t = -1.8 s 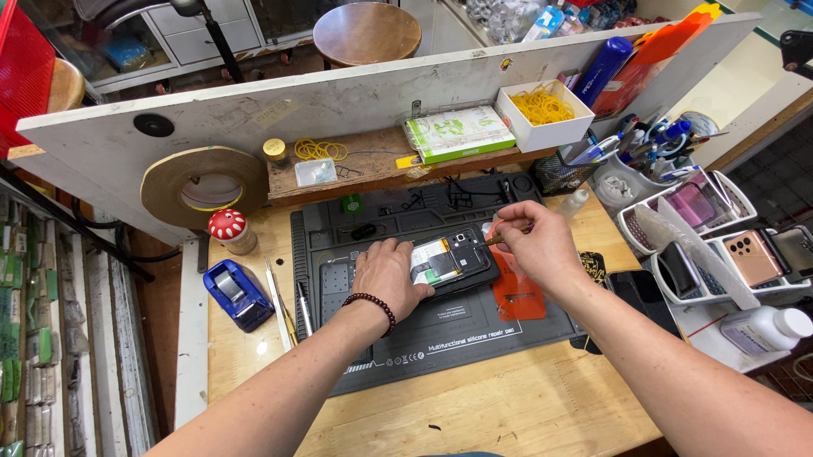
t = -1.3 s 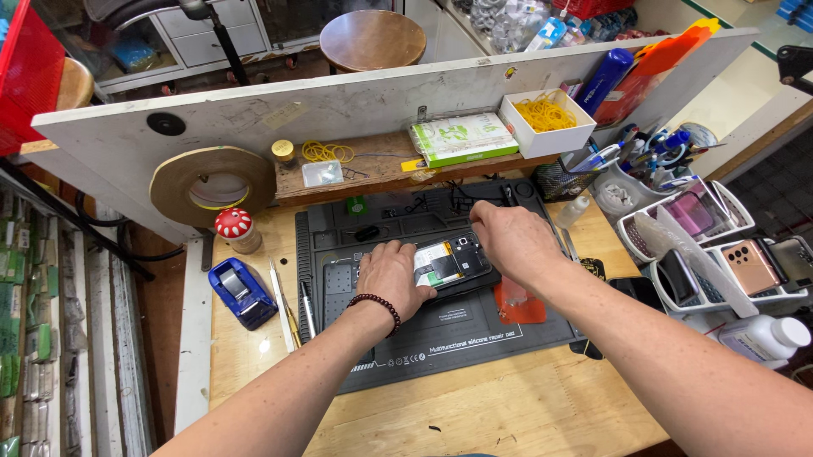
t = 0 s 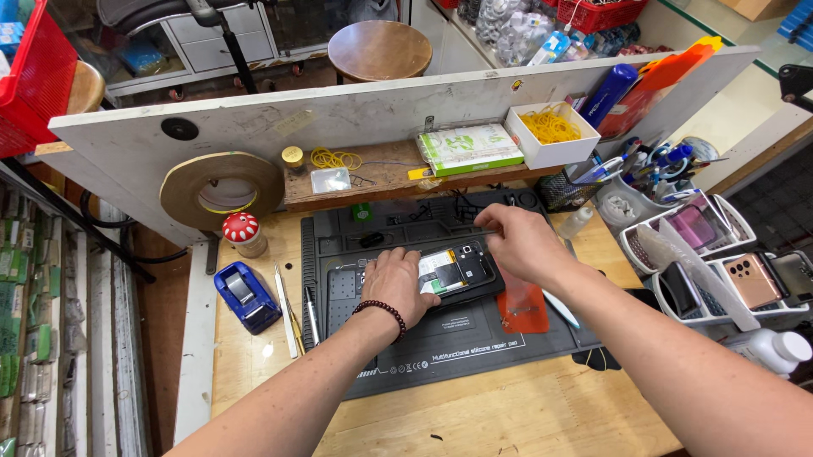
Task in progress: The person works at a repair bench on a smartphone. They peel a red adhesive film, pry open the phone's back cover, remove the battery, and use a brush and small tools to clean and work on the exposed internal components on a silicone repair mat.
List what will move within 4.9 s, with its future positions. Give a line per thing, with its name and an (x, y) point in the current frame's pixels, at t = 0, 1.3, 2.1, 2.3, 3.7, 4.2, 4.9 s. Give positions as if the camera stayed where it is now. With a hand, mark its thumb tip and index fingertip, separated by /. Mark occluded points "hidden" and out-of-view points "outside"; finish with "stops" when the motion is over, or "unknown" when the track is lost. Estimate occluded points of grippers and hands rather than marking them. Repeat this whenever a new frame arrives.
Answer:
small gold precision screwdriver: hidden (464, 249) (479, 259) (471, 258) (404, 275) hidden hidden
left hand: (437, 303)/(415, 260) (435, 267)/(426, 257) (320, 250)/(320, 245) (310, 245)/(313, 242) (415, 316)/(394, 263) (404, 313)/(388, 263) (402, 308)/(386, 262)
right hand: (489, 235)/(479, 221) (479, 235)/(474, 226) (491, 247)/(488, 238) (481, 247)/(479, 239) (406, 269)/(397, 260) (404, 272)/(389, 264) (376, 275)/(386, 259)

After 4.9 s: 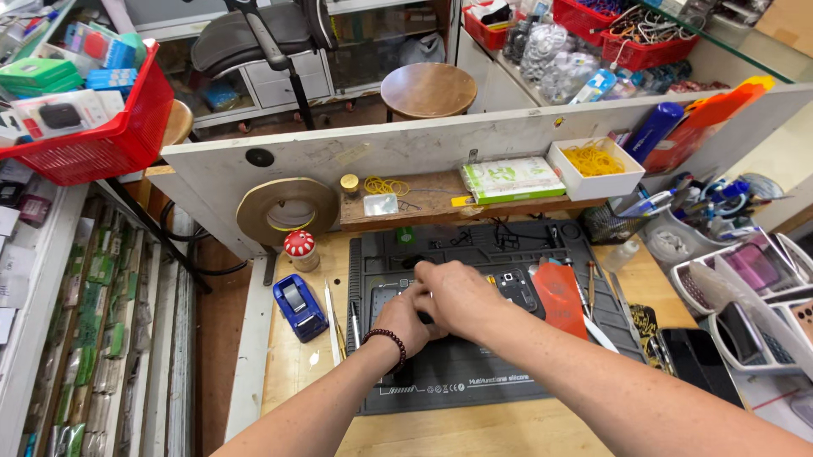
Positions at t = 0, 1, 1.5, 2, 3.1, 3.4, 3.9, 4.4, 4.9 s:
small gold precision screwdriver: hidden (462, 294) (462, 300) (463, 299) (467, 294) (460, 298) (452, 300) (445, 302) hidden
left hand: (444, 334)/(430, 288) (458, 342)/(431, 283) (449, 330)/(440, 307) (449, 331)/(440, 310) (435, 310)/(431, 312) (394, 280)/(391, 281) (378, 275)/(377, 266) (440, 327)/(420, 294) (456, 338)/(438, 290)
right hand: (421, 300)/(431, 285) (462, 290)/(452, 279) (464, 290)/(458, 282) (463, 292)/(459, 283) (472, 285)/(467, 276) (463, 289)/(458, 279) (433, 294)/(444, 289) (440, 278)/(443, 273) (435, 282)/(442, 278)

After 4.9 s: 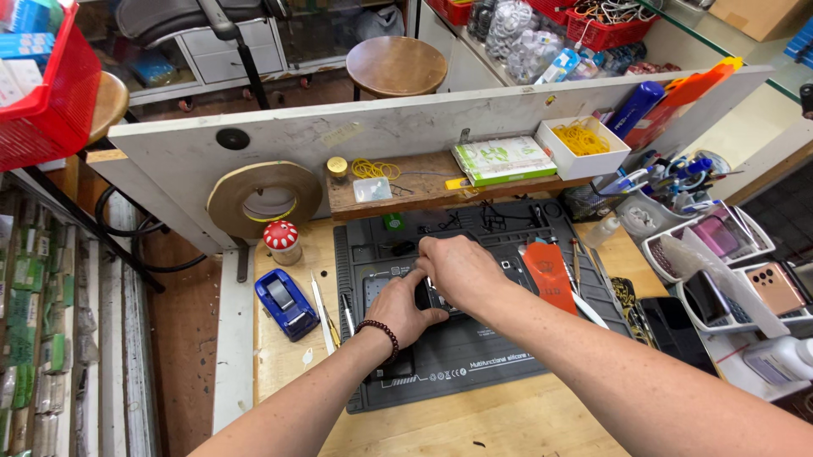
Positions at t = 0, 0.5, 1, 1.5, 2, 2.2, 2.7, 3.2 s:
small gold precision screwdriver: hidden hidden hidden hidden (429, 267) (444, 270) (448, 273) (458, 275)
left hand: (447, 319)/(424, 272) (450, 321)/(421, 281) (446, 318)/(423, 273) (446, 318)/(420, 279) (446, 320)/(422, 266) (448, 317)/(417, 262) (429, 290)/(426, 287) (361, 259)/(366, 248)
right hand: (424, 264)/(430, 260) (429, 272)/(417, 256) (431, 272)/(411, 250) (422, 270)/(403, 251) (433, 266)/(413, 252) (449, 266)/(436, 248) (453, 265)/(448, 246) (464, 267)/(454, 253)

